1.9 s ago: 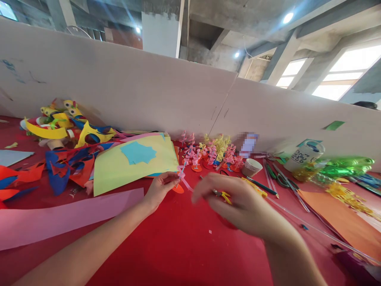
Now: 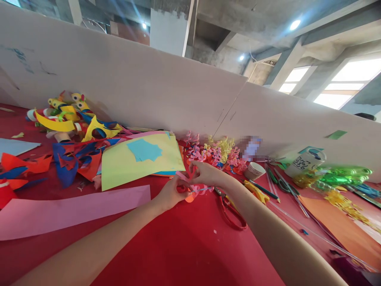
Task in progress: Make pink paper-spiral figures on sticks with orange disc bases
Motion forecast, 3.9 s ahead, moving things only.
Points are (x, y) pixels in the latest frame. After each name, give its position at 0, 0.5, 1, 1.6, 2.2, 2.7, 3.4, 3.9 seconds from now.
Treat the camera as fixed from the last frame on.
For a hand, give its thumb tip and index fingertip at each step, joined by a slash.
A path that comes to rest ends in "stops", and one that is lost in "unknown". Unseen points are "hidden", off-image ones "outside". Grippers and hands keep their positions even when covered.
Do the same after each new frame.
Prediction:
pink paper-spiral figure with orange disc base: (193, 190) (195, 187) (195, 188) (195, 188) (194, 186) (194, 186) (190, 178) (190, 176)
left hand: (191, 193)/(191, 182) (194, 193)/(191, 174) (194, 192)/(192, 178) (194, 192)/(194, 189) (193, 191)/(194, 189) (193, 191)/(193, 189) (192, 184)/(189, 184) (190, 182)/(188, 181)
right hand: (189, 184)/(189, 176) (194, 179)/(193, 174) (200, 187)/(197, 186) (195, 189)/(193, 190) (195, 188)/(199, 187) (196, 189)/(195, 190) (259, 195)/(268, 205) unknown

